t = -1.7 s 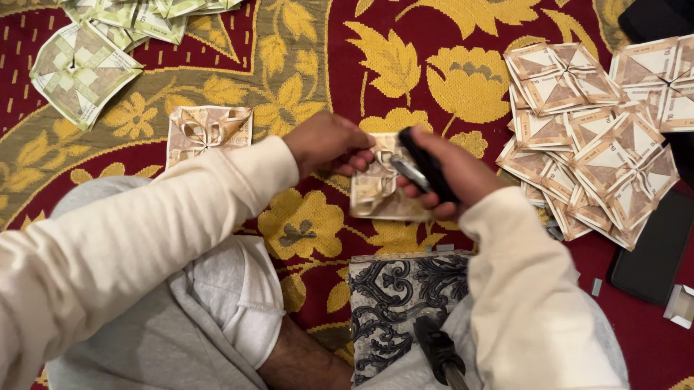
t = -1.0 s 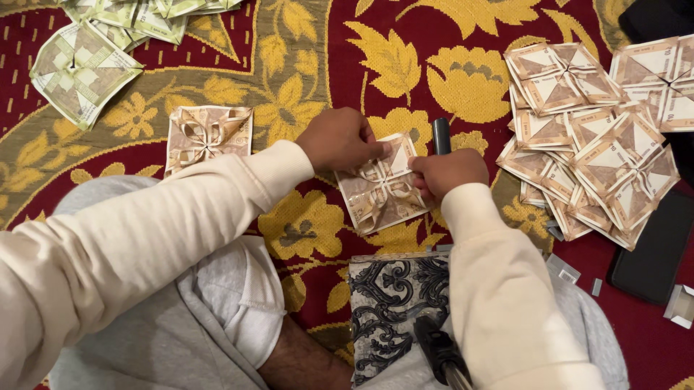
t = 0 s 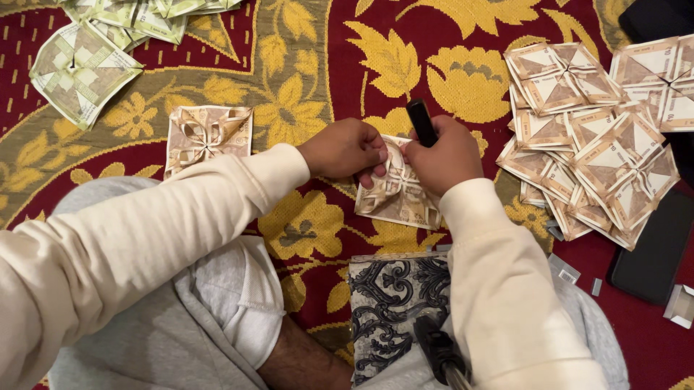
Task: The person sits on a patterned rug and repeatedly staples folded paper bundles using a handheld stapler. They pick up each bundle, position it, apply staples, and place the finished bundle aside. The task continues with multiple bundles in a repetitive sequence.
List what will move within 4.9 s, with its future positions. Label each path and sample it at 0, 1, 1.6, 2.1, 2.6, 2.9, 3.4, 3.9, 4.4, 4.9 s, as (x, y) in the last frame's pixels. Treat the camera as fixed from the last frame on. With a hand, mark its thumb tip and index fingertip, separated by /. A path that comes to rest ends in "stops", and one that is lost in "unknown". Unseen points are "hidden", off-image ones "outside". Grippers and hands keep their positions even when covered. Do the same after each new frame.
black handheld stapler: (422, 122) (423, 168) (399, 166) (573, 129) (547, 155) (467, 164) (471, 166) (437, 133) (429, 129) (439, 128)
folded brown banknote bundle: (401, 182) (397, 181) (397, 187) (246, 159) (240, 135) stops
folded brown banknote bundle: (551, 126) (551, 126) (551, 126) (551, 126) (507, 126) (450, 135) (407, 173) (393, 181) (392, 187) (396, 189)
left hand: (385, 155)/(380, 163) (383, 145)/(384, 154) (376, 145)/(382, 154) (243, 115)/(239, 112) (392, 146)/(389, 160) (404, 153)/(404, 159) (352, 175)/(348, 169) (389, 158)/(352, 179) (372, 160)/(368, 149) (376, 160)/(374, 165)
right hand: (406, 142)/(416, 138) (423, 136)/(419, 182) (397, 143)/(395, 174) (543, 136)/(544, 162) (500, 150)/(499, 159) (426, 170)/(434, 176) (443, 185)/(441, 194) (419, 150)/(445, 156) (407, 145)/(430, 140) (410, 139)/(416, 139)

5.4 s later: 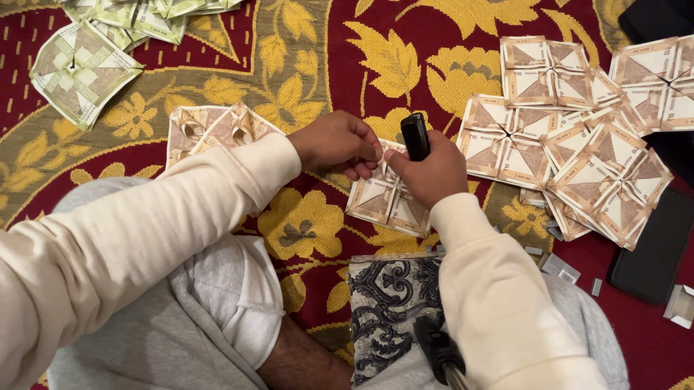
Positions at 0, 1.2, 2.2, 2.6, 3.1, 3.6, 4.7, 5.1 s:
black handheld stapler: (415, 136) (399, 176) (459, 163) (449, 145) (437, 141) (418, 135) (430, 135) (392, 168)
left hand: (374, 152)/(376, 158) (383, 143)/(380, 158) (362, 150)/(369, 161) (388, 141)/(369, 149) (390, 144)/(380, 143) (374, 179)/(379, 170) (378, 144)/(380, 154) (377, 143)/(381, 152)
right hand: (389, 154)/(408, 144) (399, 147)/(393, 187) (432, 155)/(438, 179) (429, 166)/(432, 176) (416, 158)/(440, 156) (395, 152)/(416, 143) (401, 142)/(415, 158) (396, 145)/(391, 182)

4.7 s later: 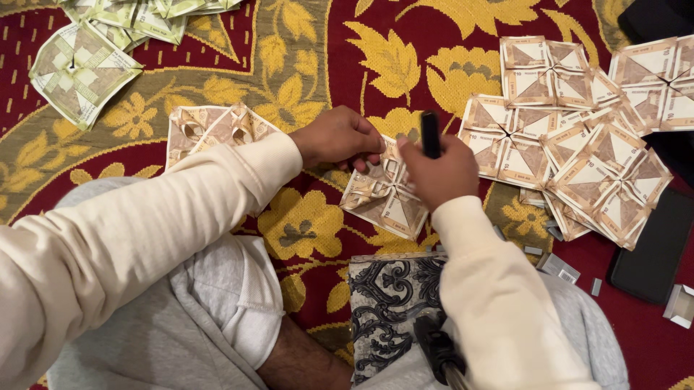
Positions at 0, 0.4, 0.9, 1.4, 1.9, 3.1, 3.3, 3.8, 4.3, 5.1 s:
black handheld stapler: (430, 135) (393, 168) (439, 147) (441, 146) (435, 137) (419, 141) (419, 142) (413, 184) (426, 176) (444, 148)
left hand: (379, 144)/(381, 154) (378, 143)/(381, 152) (355, 162)/(361, 173) (397, 151)/(361, 174) (382, 154)/(371, 137) (388, 149)/(383, 160) (384, 150)/(384, 160) (383, 150)/(382, 159) (372, 149)/(372, 161) (401, 164)/(381, 163)
right hand: (402, 142)/(415, 158) (396, 145)/(392, 182) (413, 151)/(425, 180) (419, 165)/(427, 180) (419, 156)/(441, 149) (396, 159)/(415, 161) (398, 153)/(418, 155) (407, 154)/(403, 194) (424, 141)/(414, 186) (420, 169)/(430, 176)

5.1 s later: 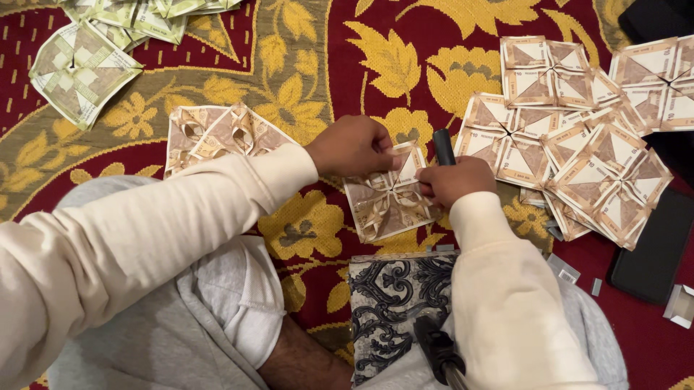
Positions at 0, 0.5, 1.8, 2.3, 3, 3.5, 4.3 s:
black handheld stapler: (444, 148) (427, 117) (445, 125) (409, 171) (548, 153) (477, 173) (438, 138)
folded brown banknote bundle: (390, 191) (398, 185) (401, 191) (398, 196) (265, 139) (263, 128) (263, 128)
folded brown banknote bundle: (507, 138) (507, 138) (507, 138) (507, 138) (503, 136) (408, 149) (391, 191)
left hand: (401, 165)/(381, 163) (385, 167)/(384, 163) (390, 154)/(381, 168) (391, 147)/(388, 161) (261, 77)/(247, 69) (399, 135)/(390, 149) (388, 167)/(355, 179)
right hand: (420, 170)/(430, 176) (416, 139)/(433, 123) (428, 128)/(430, 170) (411, 149)/(406, 187) (521, 172)/(553, 189) (442, 182)/(447, 188) (412, 156)/(425, 168)

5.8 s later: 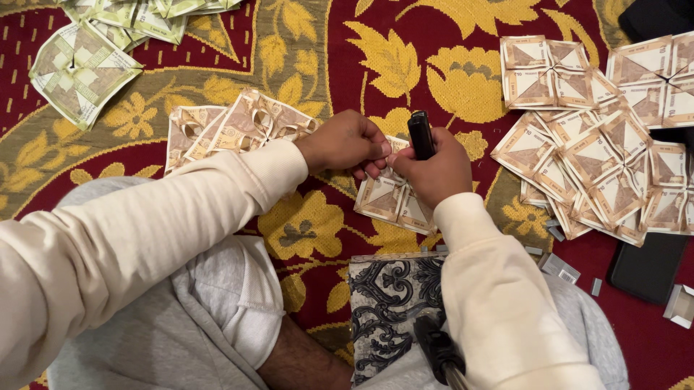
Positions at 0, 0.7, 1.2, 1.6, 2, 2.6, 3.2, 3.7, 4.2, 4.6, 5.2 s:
black handheld stapler: (421, 134) (398, 168) (470, 146) (452, 130) (445, 129) (429, 132) (421, 137) (418, 138) (421, 179) (410, 168) (461, 145)
folded brown banknote bundle: (399, 188) (400, 186) (407, 164) (402, 184) (401, 185) (401, 190) (398, 192) (398, 190) (399, 185) (401, 189) (404, 197)
left hand: (387, 147)/(386, 158) (383, 149)/(385, 157) (369, 151)/(376, 162) (386, 162)/(364, 177) (388, 155)/(378, 143) (383, 162)/(380, 165) (384, 153)/(384, 161) (382, 149)/(387, 159) (389, 142)/(385, 158) (392, 138)/(391, 154) (370, 164)/(364, 174)
right hand: (392, 161)/(413, 150) (396, 148)/(399, 189) (441, 151)/(441, 169) (430, 147)/(450, 156) (419, 148)/(436, 149) (404, 147)/(415, 148) (396, 157)/(413, 155) (395, 160)/(412, 155) (422, 147)/(411, 191) (407, 144)/(404, 183) (437, 168)/(443, 175)

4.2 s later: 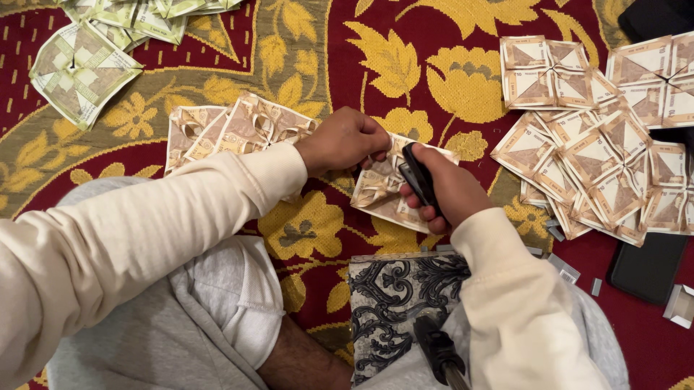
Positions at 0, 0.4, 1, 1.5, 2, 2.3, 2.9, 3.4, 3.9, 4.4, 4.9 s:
black handheld stapler: (420, 179) (408, 167) (460, 145) (455, 146) (442, 121) (447, 127) (424, 138) (426, 179) (412, 175) (473, 145) (453, 144)
left hand: (388, 142)/(384, 157) (391, 137)/(390, 153) (369, 163)/(363, 173) (405, 165)/(394, 164) (380, 166)/(385, 157) (385, 164)/(383, 170) (387, 149)/(386, 158) (386, 148)/(389, 157) (382, 149)/(387, 159) (351, 165)/(357, 173) (396, 161)/(376, 164)
right hand: (420, 146)/(410, 191) (405, 143)/(403, 182) (435, 167)/(442, 174) (430, 174)/(442, 181) (419, 132)/(439, 131) (417, 139)/(422, 138) (397, 155)/(420, 153) (428, 145)/(413, 185) (405, 145)/(401, 184) (444, 160)/(444, 173) (428, 167)/(438, 179)

